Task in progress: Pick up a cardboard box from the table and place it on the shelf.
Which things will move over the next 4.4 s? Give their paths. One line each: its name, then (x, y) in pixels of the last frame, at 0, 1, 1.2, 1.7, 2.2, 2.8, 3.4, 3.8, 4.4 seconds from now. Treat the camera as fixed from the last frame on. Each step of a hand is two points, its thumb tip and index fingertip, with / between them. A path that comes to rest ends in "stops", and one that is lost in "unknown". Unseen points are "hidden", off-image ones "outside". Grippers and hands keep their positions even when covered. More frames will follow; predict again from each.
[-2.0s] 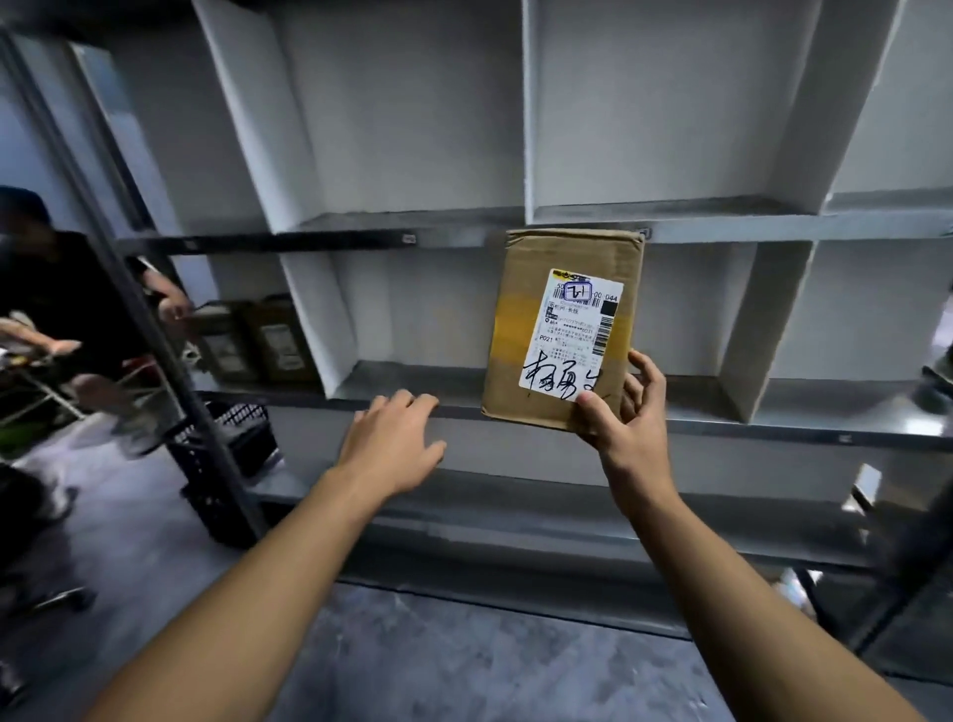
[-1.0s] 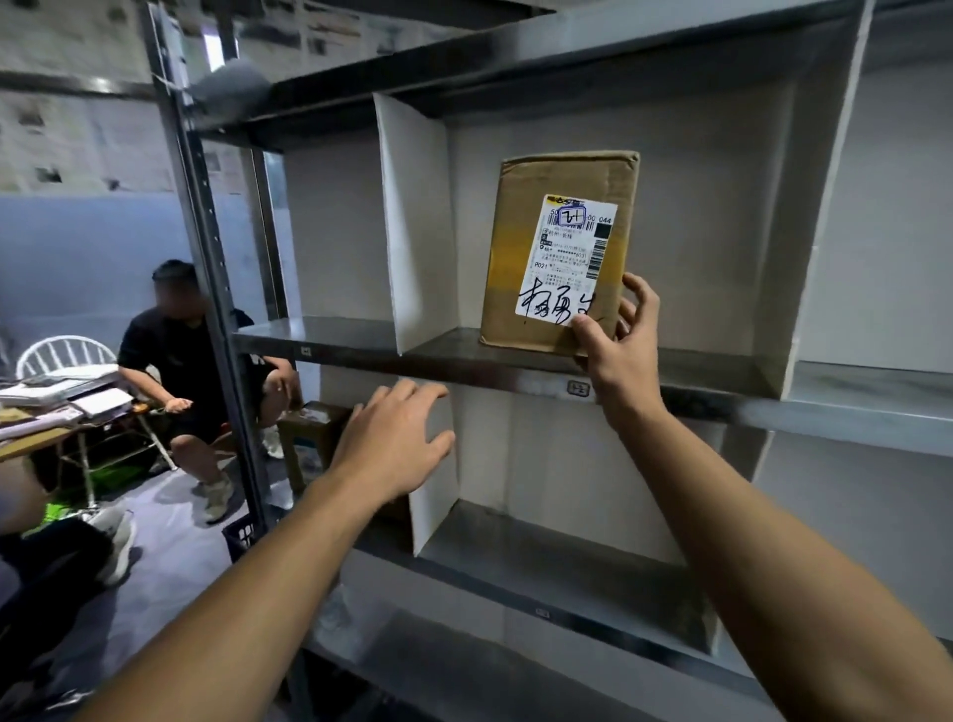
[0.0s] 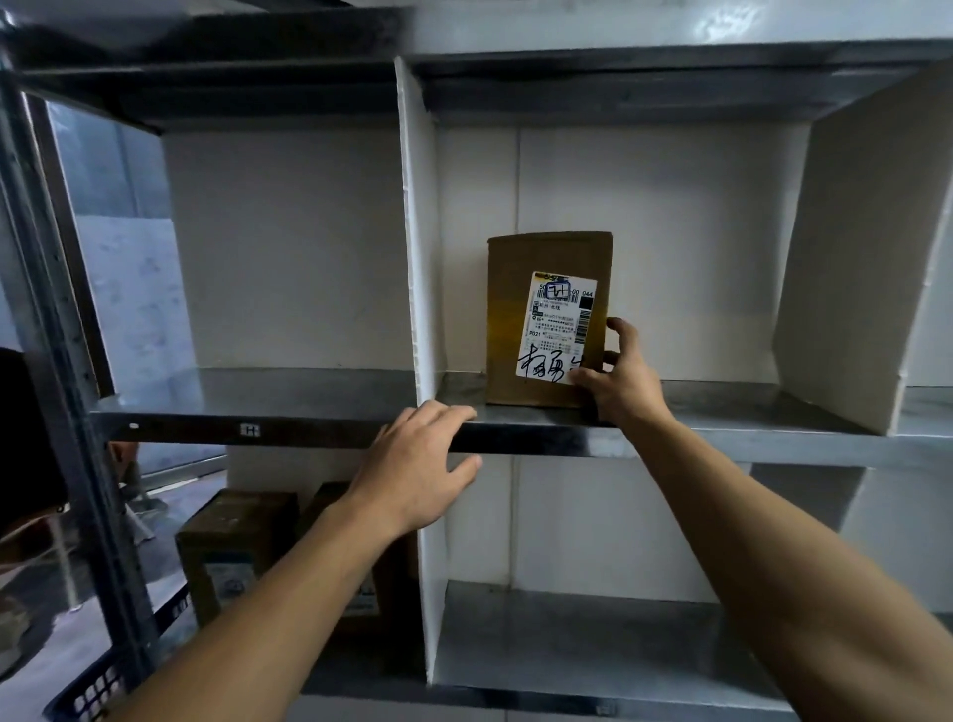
brown box with yellow tape and signed label: (548, 319) (519, 315) stops
left hand: (483, 447)/(477, 402) (714, 517)/(702, 464) (896, 593)/(873, 531) outside outside outside outside outside outside
right hand: (571, 371)/(603, 320) (797, 504)/(804, 468) outside outside unknown

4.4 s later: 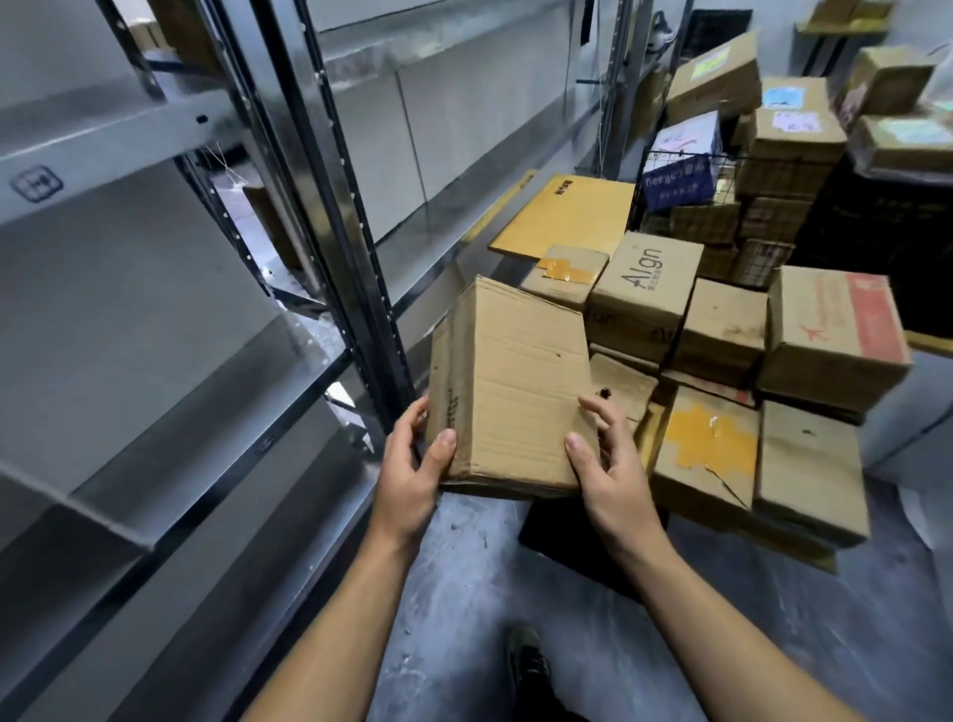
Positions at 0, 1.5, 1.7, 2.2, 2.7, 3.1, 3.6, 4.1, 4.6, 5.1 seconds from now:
cardboard box with label marked 7786: (511, 387) (586, 425) (591, 431) (623, 430) (558, 433) (354, 566) hidden hidden hidden hidden
left hand: (453, 433)/(434, 397) (594, 529)/(531, 469) (595, 534)/(538, 475) (622, 528)/(575, 468) (553, 544)/(495, 482) outside unknown
right hand: (565, 431)/(575, 396) (704, 460)/(681, 433) (707, 495)/(682, 425) (682, 498)/(721, 430) (613, 493)/(646, 425) (450, 601)/(456, 504) unknown

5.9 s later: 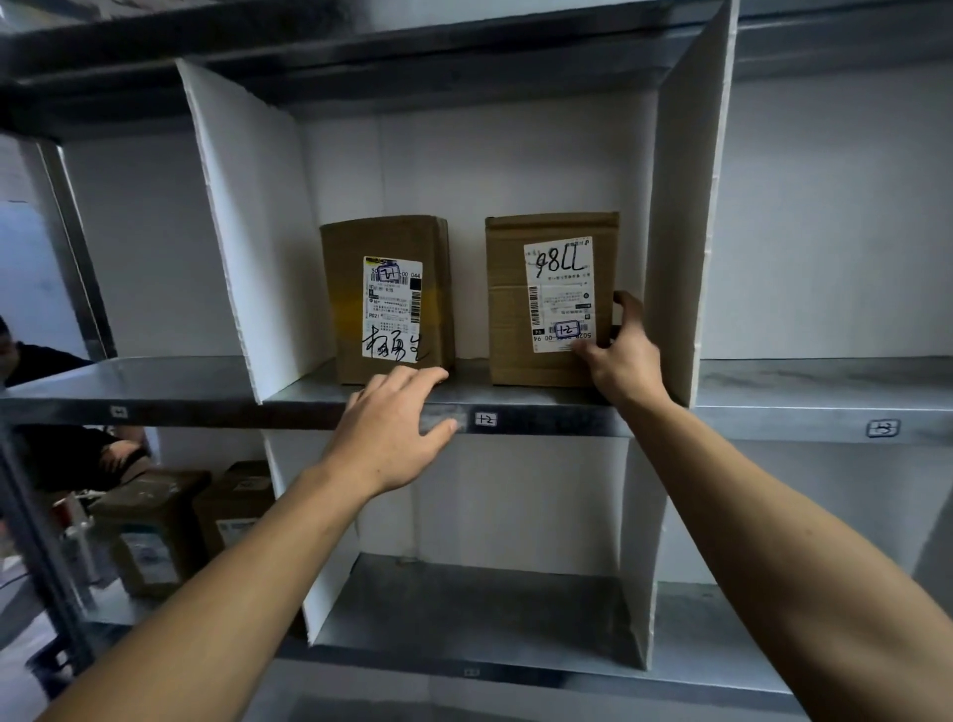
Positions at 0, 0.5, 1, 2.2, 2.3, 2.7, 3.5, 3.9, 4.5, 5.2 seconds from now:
left hand: (456, 410)/(446, 360) (450, 452)/(445, 400) (584, 649)/(586, 580) unknown
right hand: (580, 340)/(611, 296) (581, 392)/(600, 357) (706, 713)/(728, 665) unknown

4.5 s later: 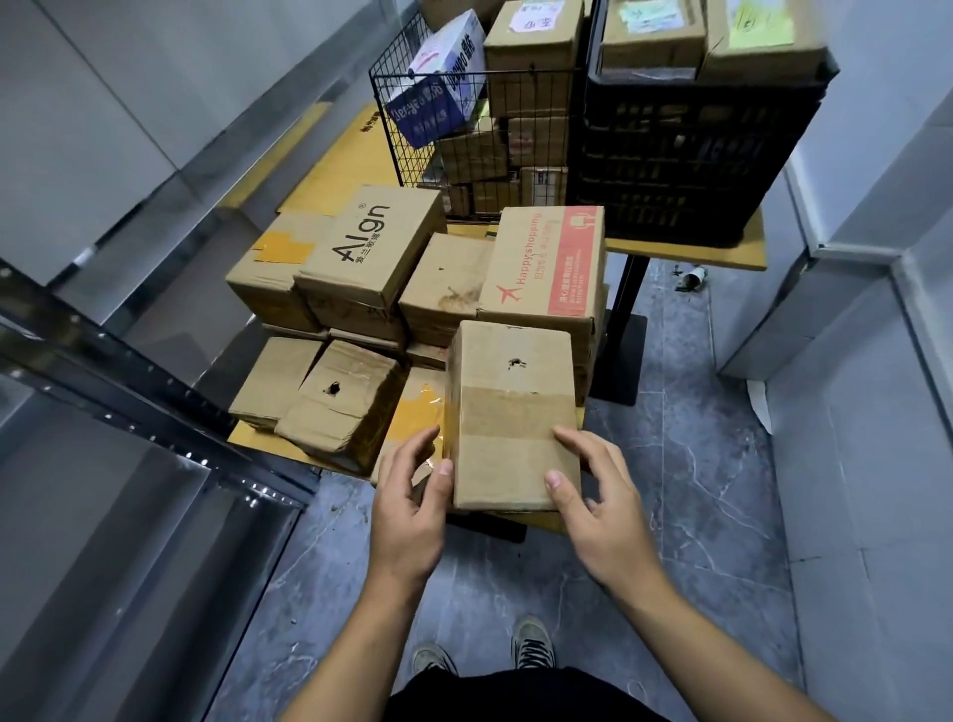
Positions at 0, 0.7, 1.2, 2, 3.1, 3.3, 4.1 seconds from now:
small brown box with torn label: (514, 417) (487, 403) (421, 415) outside hidden hidden outside
left hand: (450, 459)/(441, 424) (437, 467)/(417, 407) (401, 492)/(363, 432) outside unknown
right hand: (550, 473)/(553, 429) (504, 461)/(531, 405) (495, 451)/(501, 400) outside outside outside outside

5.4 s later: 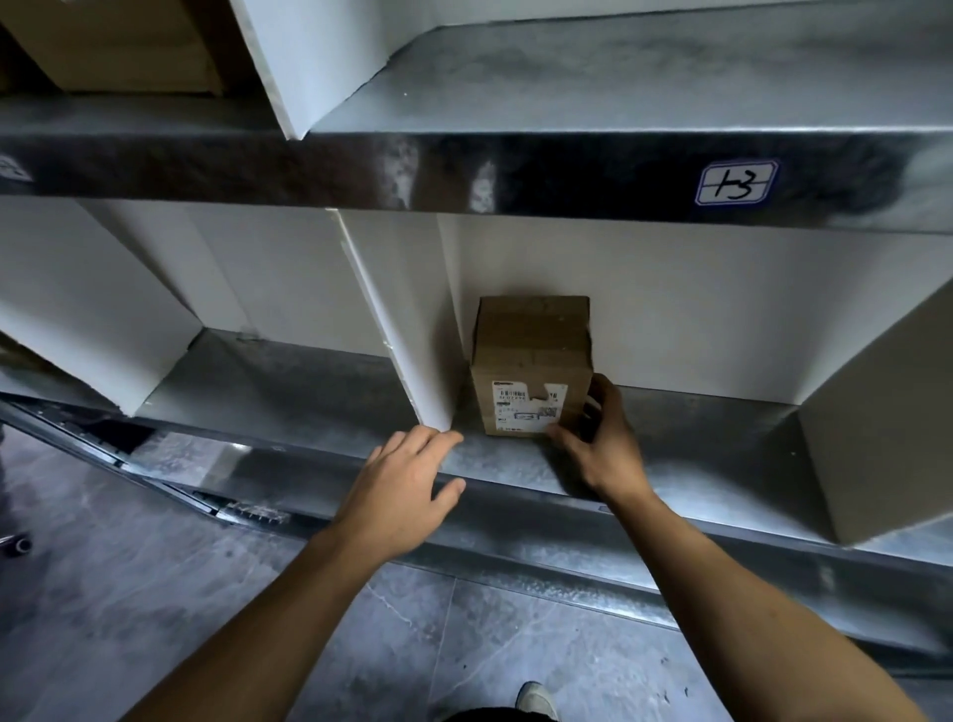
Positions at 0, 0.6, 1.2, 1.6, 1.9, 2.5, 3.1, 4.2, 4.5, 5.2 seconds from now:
left hand: (462, 472)/(460, 427) (477, 535)/(489, 479) outside unknown
right hand: (547, 427)/(582, 375) (585, 545)/(618, 506) outside unknown

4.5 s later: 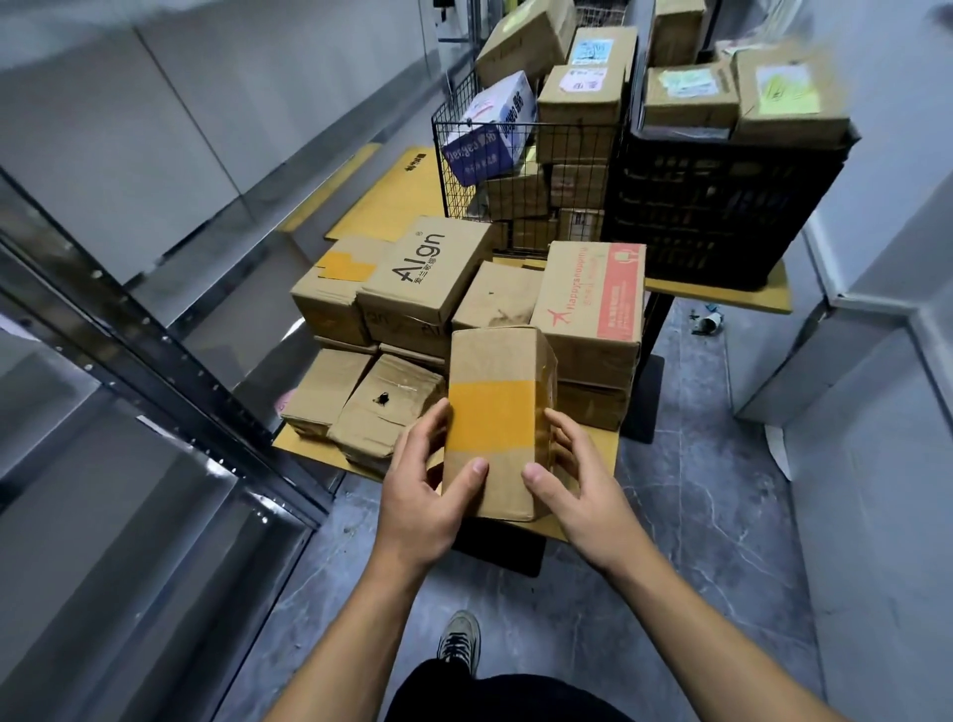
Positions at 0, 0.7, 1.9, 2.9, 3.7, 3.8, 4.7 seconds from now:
small box covered in orange tape: (499, 423) (501, 426) (72, 668) outside outside outside outside
left hand: (482, 459)/(446, 397) (475, 464)/(440, 414) outside/(17, 683) outside outside outside outside
right hand: (523, 463)/(539, 408) (556, 457)/(555, 417) (168, 688)/(187, 573) outside outside outside outside

